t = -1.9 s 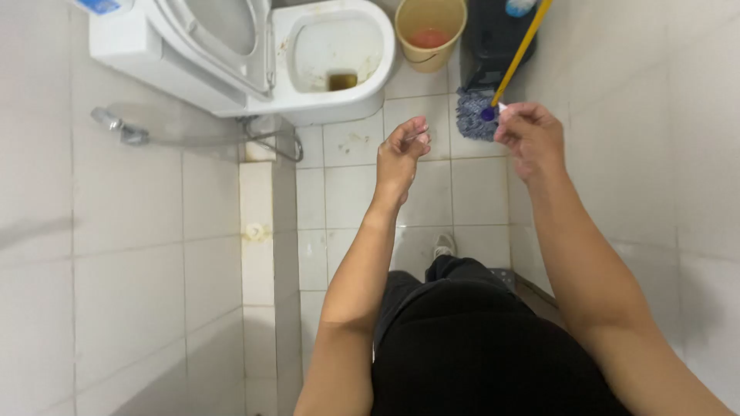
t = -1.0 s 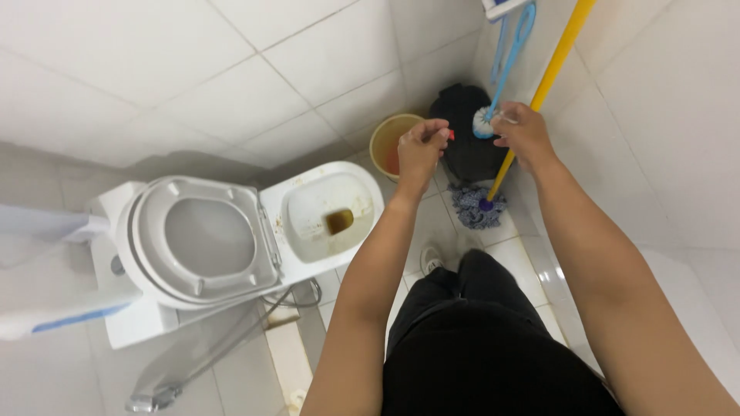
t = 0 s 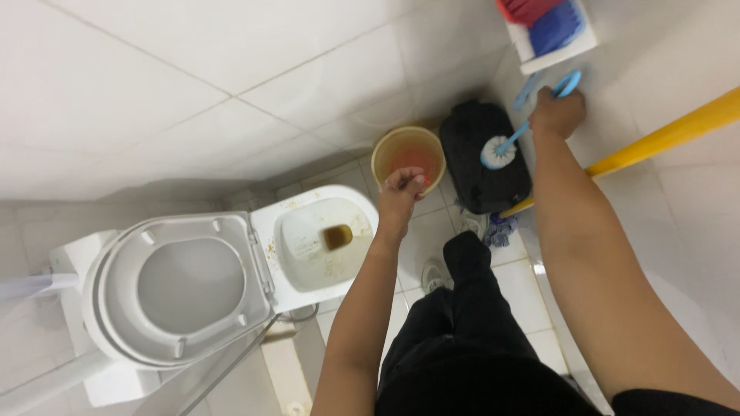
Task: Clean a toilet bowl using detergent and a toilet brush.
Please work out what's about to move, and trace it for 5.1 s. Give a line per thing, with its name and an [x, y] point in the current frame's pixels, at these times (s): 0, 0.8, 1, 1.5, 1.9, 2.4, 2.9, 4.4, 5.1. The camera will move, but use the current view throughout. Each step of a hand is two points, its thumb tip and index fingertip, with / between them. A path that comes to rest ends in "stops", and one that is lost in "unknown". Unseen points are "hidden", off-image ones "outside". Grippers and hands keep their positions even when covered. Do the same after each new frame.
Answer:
blue toilet brush with white bristles: [526, 125] [547, 128] [545, 123] [522, 136] [515, 108] [510, 121] [514, 131] [510, 123] [518, 155]
small red and clear plastic scrap: [423, 180] [433, 206] [430, 206] [434, 203] [429, 203] [462, 183] hidden hidden hidden
left hand: [420, 179]/[421, 174] [428, 205]/[430, 199] [425, 204]/[427, 198] [429, 201]/[432, 193] [425, 204]/[427, 198] [468, 201]/[467, 185] [492, 185]/[493, 186] [484, 166]/[490, 162] [442, 189]/[443, 181]
right hand: [544, 86]/[545, 99] [558, 132]/[560, 134] [553, 132]/[555, 132] [529, 148]/[531, 147] [527, 141]/[526, 138] [519, 147]/[520, 139] [528, 154]/[528, 145] [538, 151]/[536, 142] [530, 179]/[532, 173]

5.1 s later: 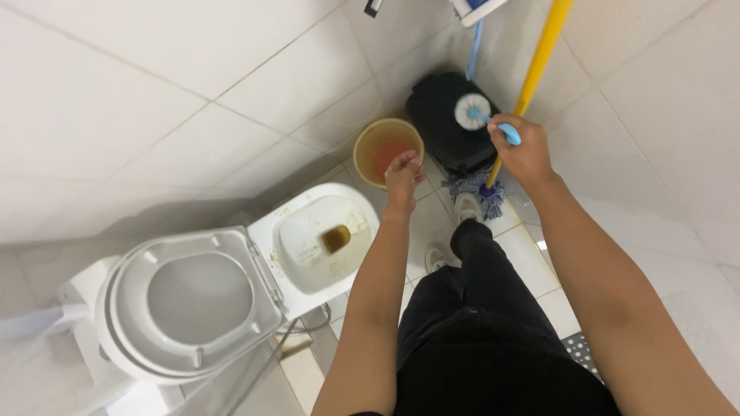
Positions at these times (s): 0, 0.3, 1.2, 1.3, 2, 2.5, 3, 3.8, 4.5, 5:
blue toilet brush with white bristles: [488, 120] [461, 153] outside outside outside outside outside [174, 347] [161, 303] [156, 292]
white detergent bottle with blue label: [67, 412] [67, 412] [67, 412] [67, 412] [67, 412] [67, 412] [67, 412] [67, 412] [69, 411] outside
left hand: [417, 157]/[416, 150] [403, 199]/[402, 193] outside/[326, 414] outside outside outside outside [132, 404]/[127, 406] outside outside
right hand: [491, 128]/[492, 122] [472, 162]/[472, 156] outside outside outside outside outside [194, 375]/[194, 372] [188, 337]/[188, 333] [185, 325]/[184, 322]

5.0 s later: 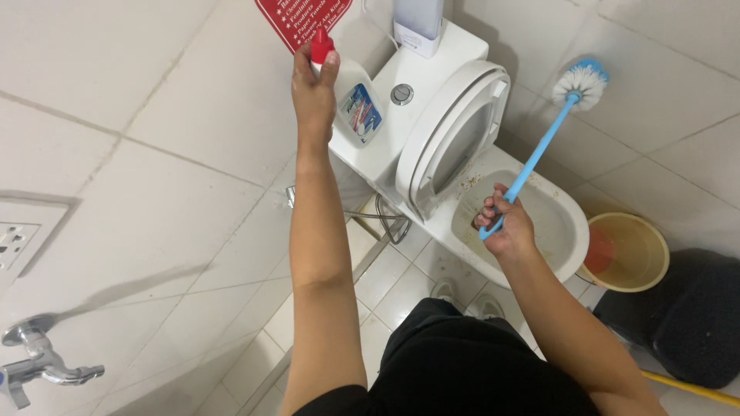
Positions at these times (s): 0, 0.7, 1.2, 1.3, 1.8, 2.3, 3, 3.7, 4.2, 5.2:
blue toilet brush with white bristles: [541, 148] [559, 159] [563, 161] [563, 160] [564, 160] [545, 187] [526, 227] [524, 224] [539, 222] [549, 219]
white detergent bottle with blue label: [354, 102] [365, 104] [373, 124] [375, 121] [344, 105] [374, 176] [428, 227] [446, 210] [462, 217] [474, 236]
red bottle cap: [321, 46] [334, 56] [345, 85] [344, 76] [313, 58] [338, 92] [442, 165] [481, 176] [494, 179] [522, 187]
left hand: [333, 54]/[321, 43] [353, 49]/[327, 44] [372, 83]/[339, 69] [373, 80]/[334, 62] [364, 116]/[336, 103] [377, 179]/[361, 168] [437, 234]/[407, 217] [433, 219]/[428, 198] [447, 225]/[445, 204] [472, 250]/[456, 225]
right hand: [498, 192]/[498, 187] [514, 201]/[515, 196] [518, 202]/[520, 198] [520, 201]/[521, 196] [525, 203]/[527, 197] [531, 227]/[530, 225] [536, 270]/[536, 271] [549, 272]/[544, 260] [557, 270]/[557, 256] [563, 257]/[563, 251]

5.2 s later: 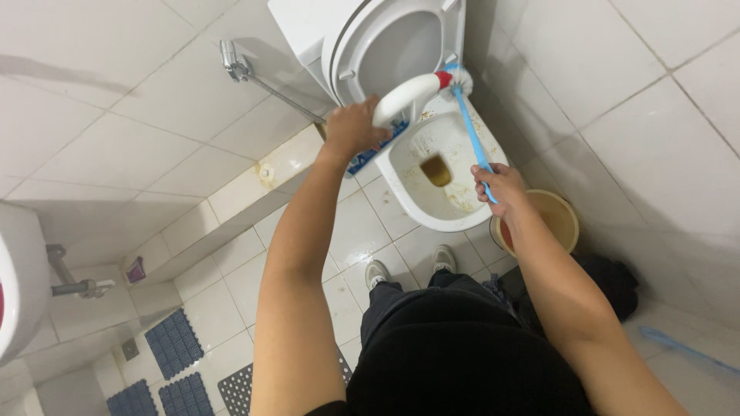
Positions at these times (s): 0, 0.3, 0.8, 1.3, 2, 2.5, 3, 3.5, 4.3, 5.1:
blue toilet brush with white bristles: [472, 133] [473, 105] [467, 117] [457, 121] [451, 123] [403, 127] [379, 121] [475, 138] [486, 142] [485, 153]
white detergent bottle with blue label: [386, 118] [398, 172] [392, 217] [389, 220] [374, 231] [341, 241] [307, 226] [321, 191] [382, 116] [348, 161]
red bottle cap: [444, 80] [447, 136] [441, 182] [441, 187] [424, 195] [390, 203] [362, 189] [446, 210] [494, 210] [496, 215]
left hand: [384, 136]/[376, 108] [400, 193]/[387, 163] [390, 232]/[383, 204] [388, 236]/[381, 205] [373, 248]/[365, 219] [341, 258]/[331, 231] [305, 245]/[291, 219] [318, 213]/[306, 191] [371, 128]/[371, 112] [336, 176]/[334, 163]
right hand: [473, 172]/[477, 169] [468, 152]/[471, 153] [444, 181]/[456, 169] [441, 189]/[451, 174] [423, 197]/[436, 177] [388, 209]/[397, 187] [358, 190]/[367, 183] [444, 197]/[456, 197] [483, 198]/[493, 195] [484, 202]/[493, 199]

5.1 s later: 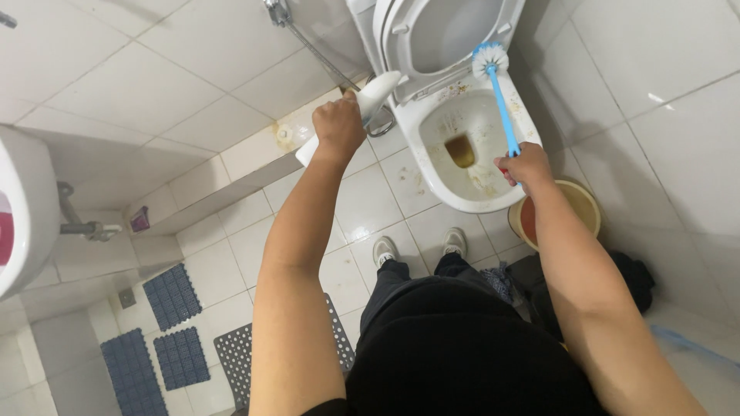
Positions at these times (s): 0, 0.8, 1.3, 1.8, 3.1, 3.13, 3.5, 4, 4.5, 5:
blue toilet brush with white bristles: [503, 110] [498, 125] [508, 142] [507, 135] [534, 140] [534, 141] [532, 138] [532, 134] [520, 132] [509, 135]
white detergent bottle with blue label: [361, 106] [373, 134] [368, 147] [349, 138] [440, 113] [442, 110] [442, 73] [410, 28] [398, 15] [382, 53]
red bottle cap: [508, 176] [480, 189] [480, 206] [484, 201] [506, 208] [507, 208] [507, 208] [508, 206] [499, 204] [492, 208]
left hand: [348, 121]/[347, 107] [363, 143]/[368, 129] [355, 153]/[361, 140] [336, 146]/[340, 131] [428, 126]/[429, 108] [429, 123]/[430, 105] [432, 92]/[430, 71] [397, 45]/[392, 29] [387, 32]/[382, 21] [376, 67]/[369, 52]
right hand: [497, 161]/[507, 159] [476, 176]/[486, 177] [479, 191]/[488, 195] [480, 189]/[489, 191] [503, 194]/[514, 196] [503, 194]/[514, 197] [504, 195]/[515, 197] [504, 193]/[515, 194] [495, 190]/[505, 193] [487, 194]/[495, 195]

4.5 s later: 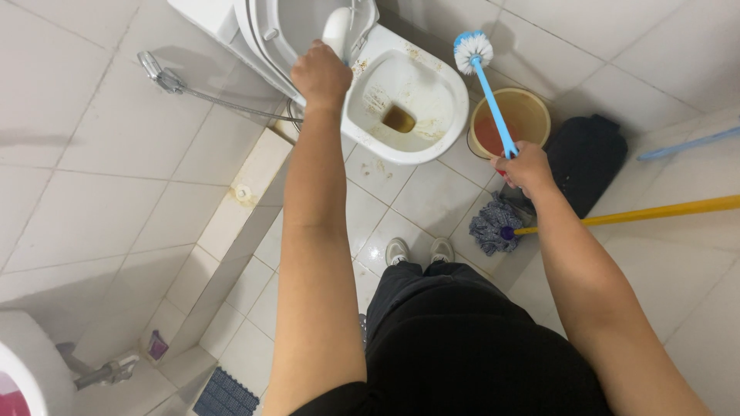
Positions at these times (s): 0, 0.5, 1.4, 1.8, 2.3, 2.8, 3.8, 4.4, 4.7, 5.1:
blue toilet brush with white bristles: [490, 98] [482, 106] [480, 111] [484, 116] [489, 117] [486, 118] [481, 117] [477, 102] [472, 99] [434, 83]
white detergent bottle with blue label: [334, 44] [333, 83] [342, 148] [385, 152] [403, 117] [407, 118] [367, 68] [345, 58] [325, 82] [278, 49]
red bottle cap: [502, 172] [497, 178] [493, 182] [495, 186] [496, 188] [496, 188] [481, 182] [472, 170] [467, 166] [424, 138]
left hand: [331, 63]/[322, 55] [333, 97]/[321, 87] [341, 154]/[335, 146] [383, 166]/[378, 151] [400, 126]/[393, 112] [397, 131]/[393, 117] [362, 82]/[357, 68] [340, 73]/[335, 57] [331, 89]/[312, 71] [290, 69]/[265, 62]
right hand: [492, 161]/[503, 159] [486, 168]/[494, 165] [483, 173]/[493, 170] [486, 178]/[496, 175] [488, 178]/[497, 177] [488, 178]/[496, 178] [474, 172]/[482, 173] [467, 161]/[475, 163] [462, 157]/[471, 159] [427, 129]/[431, 132]

